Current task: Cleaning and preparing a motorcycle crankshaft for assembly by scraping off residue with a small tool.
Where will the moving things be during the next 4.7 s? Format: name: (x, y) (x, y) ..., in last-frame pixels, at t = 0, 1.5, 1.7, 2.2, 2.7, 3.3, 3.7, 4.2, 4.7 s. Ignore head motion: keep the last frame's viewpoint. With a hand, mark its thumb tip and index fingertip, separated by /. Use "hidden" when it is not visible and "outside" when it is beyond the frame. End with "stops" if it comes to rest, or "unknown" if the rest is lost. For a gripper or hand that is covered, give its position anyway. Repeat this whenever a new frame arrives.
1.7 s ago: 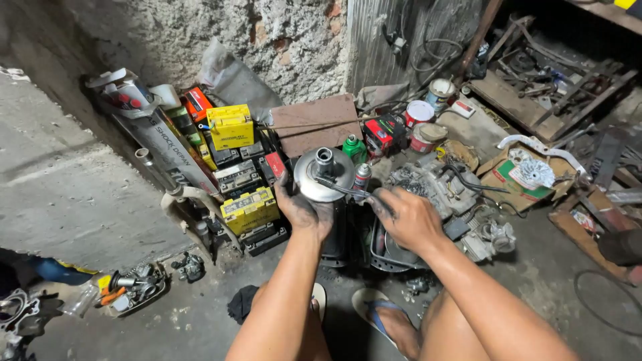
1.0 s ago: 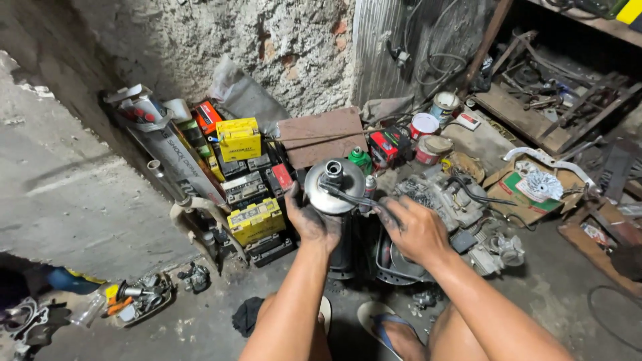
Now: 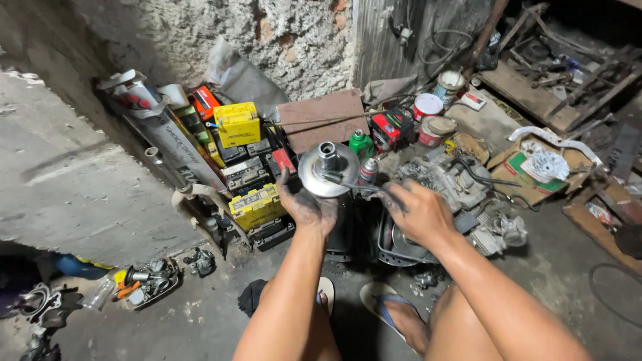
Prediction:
round metal pulley with hollow shaft: (328, 168) (332, 168) (333, 167) (332, 165) (330, 166) (326, 166) (326, 168) (343, 173) (317, 168)
small wire brush: (363, 188) (362, 186) (365, 180) (366, 177) (359, 181) (360, 183) (362, 185) (380, 176) (375, 191)
left hand: (284, 170)/(305, 158) (294, 164)/(314, 159) (296, 164)/(313, 158) (296, 160)/(312, 157) (294, 160)/(308, 156) (280, 167)/(303, 161) (278, 172)/(304, 161) (292, 171)/(316, 168) (265, 179)/(290, 165)
right hand: (385, 199)/(387, 190) (382, 195)/(389, 193) (386, 190)/(390, 187) (387, 183)/(391, 186) (383, 192)/(389, 193) (383, 198)/(386, 194) (389, 199)/(388, 200) (395, 188)/(398, 192) (391, 202)/(391, 201)

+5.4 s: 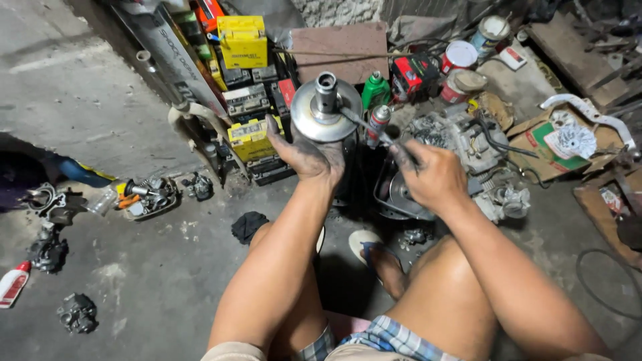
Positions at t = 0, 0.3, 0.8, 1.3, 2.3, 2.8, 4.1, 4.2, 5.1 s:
round metal pulley with hollow shaft: (326, 107) (336, 113) (348, 113) (339, 111) (341, 109) (342, 112) (357, 140) (359, 141) (346, 122)
small wire brush: (377, 133) (368, 139) (370, 134) (373, 140) (367, 133) (358, 134) (397, 128) (399, 123) (398, 114)
left hand: (266, 117)/(295, 105) (275, 115)/(306, 106) (285, 114)/(317, 107) (276, 112)/(310, 102) (277, 114)/(312, 102) (281, 115)/(312, 104) (292, 98)/(335, 114) (294, 98)/(336, 115) (271, 96)/(320, 100)
right hand: (399, 155)/(403, 156) (394, 157)/(395, 153) (391, 154)/(394, 152) (395, 158)/(401, 158) (383, 151)/(387, 148) (369, 143)/(372, 147) (409, 128)/(414, 142) (411, 123)/(415, 143) (418, 128)/(418, 135)

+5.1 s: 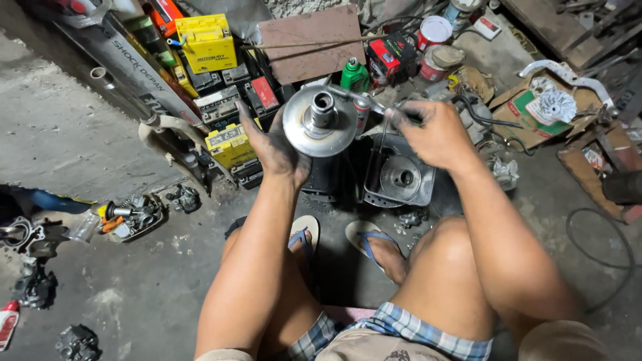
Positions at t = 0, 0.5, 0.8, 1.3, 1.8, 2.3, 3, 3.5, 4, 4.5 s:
round metal pulley with hollow shaft: (320, 119) (314, 112) (312, 109) (302, 105) (300, 106) (300, 108) (311, 112) (313, 112) (306, 109) (307, 109)
small wire brush: (373, 104) (370, 120) (374, 107) (362, 120) (353, 133) (343, 138) (335, 131) (332, 143) (362, 132) (371, 129)
left hand: (236, 103)/(291, 99) (236, 112)/(279, 99) (235, 119)/(274, 103) (226, 119)/(265, 103) (225, 124)/(264, 100) (232, 127)/(266, 108) (245, 126)/(277, 112) (248, 120)/(283, 107) (238, 122)/(273, 108) (237, 121)/(273, 111)
right hand: (394, 117)/(396, 124) (382, 129)/(384, 135) (390, 124)/(394, 132) (381, 136)/(382, 140) (375, 145)/(377, 146) (368, 150)/(371, 152) (361, 149)/(364, 144) (355, 158)/(360, 152) (391, 150)/(392, 149) (389, 144)/(392, 148)

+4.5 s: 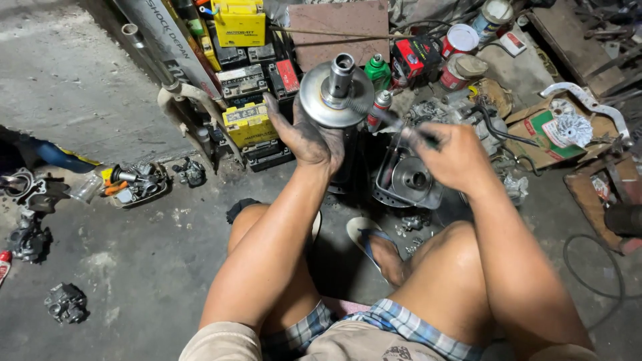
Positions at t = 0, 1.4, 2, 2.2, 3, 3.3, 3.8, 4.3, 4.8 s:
round metal pulley with hollow shaft: (336, 92) (367, 128) (359, 117) (349, 109) (332, 101) (340, 106) (349, 118) (366, 148) (350, 121)
small wire brush: (395, 121) (413, 122) (413, 116) (406, 119) (374, 130) (362, 126) (395, 119) (392, 133) (409, 129)
left hand: (266, 95)/(301, 90) (305, 86)/(343, 96) (286, 82)/(333, 94) (274, 85)/(316, 94) (260, 93)/(297, 102) (269, 97)/(304, 104) (280, 86)/(312, 103) (310, 84)/(350, 114) (276, 79)/(325, 94)
right hand: (412, 138)/(414, 144) (424, 124)/(428, 120) (436, 130)/(438, 125) (423, 136)/(428, 133) (403, 156)/(404, 148) (387, 151)/(388, 142) (413, 137)/(409, 126) (426, 140)/(412, 128) (450, 142)/(437, 126)

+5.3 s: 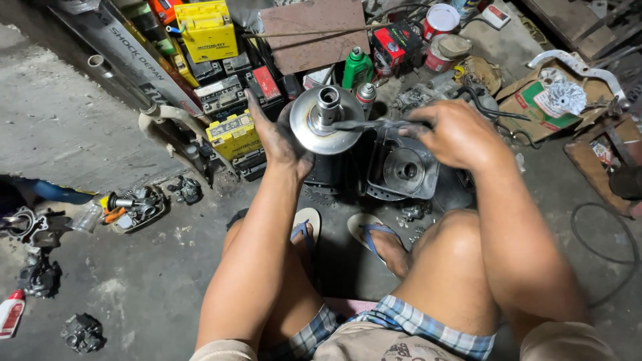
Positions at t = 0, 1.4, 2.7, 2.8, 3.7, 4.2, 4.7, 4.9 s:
round metal pulley with hollow shaft: (327, 119) (318, 110) (315, 113) (320, 114) (321, 114) (303, 112) (302, 109) (310, 113)
small wire brush: (379, 124) (352, 124) (360, 124) (345, 125) (343, 121) (363, 119) (353, 122) (330, 125)
left hand: (246, 93)/(297, 99) (238, 96)/(282, 94) (235, 101)/(278, 101) (241, 101)/(284, 104) (242, 99)/(284, 107) (225, 96)/(271, 105) (222, 99)/(267, 104) (230, 103)/(274, 109)
right hand: (419, 130)/(411, 119) (385, 135)/(381, 126) (397, 138)/(389, 125) (377, 138)/(374, 128) (379, 135)/(372, 123) (393, 133)/(388, 123) (384, 137)/(381, 127) (356, 137)/(354, 128)

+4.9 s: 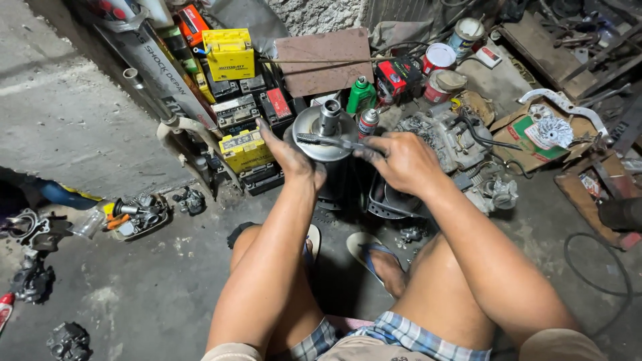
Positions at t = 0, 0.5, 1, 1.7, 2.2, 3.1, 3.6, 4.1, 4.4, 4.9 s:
round metal pulley with hollow shaft: (326, 131) (323, 127) (321, 127) (316, 117) (309, 106) (316, 104) (328, 104) (325, 108) stops
small wire brush: (343, 143) (357, 129) (353, 134) (359, 128) (354, 125) (359, 119) (372, 127) (371, 131) (374, 124) (376, 123)
left hand: (255, 118)/(292, 126) (250, 117)/(289, 124) (250, 115)/(287, 121) (253, 117)/(281, 109) (251, 113)/(277, 100) (265, 109)/(287, 93) (291, 114)/(305, 102) (285, 115)/(296, 106) (285, 109)/(295, 106) (282, 106)/(300, 101)
right hand: (367, 155)/(364, 148) (390, 146)/(390, 134) (387, 149)/(386, 137) (381, 141)/(392, 135) (374, 135)/(387, 132) (380, 130)/(391, 127) (391, 133)/(405, 133) (393, 137)/(406, 137) (393, 138)/(404, 135) (397, 134)/(407, 137)

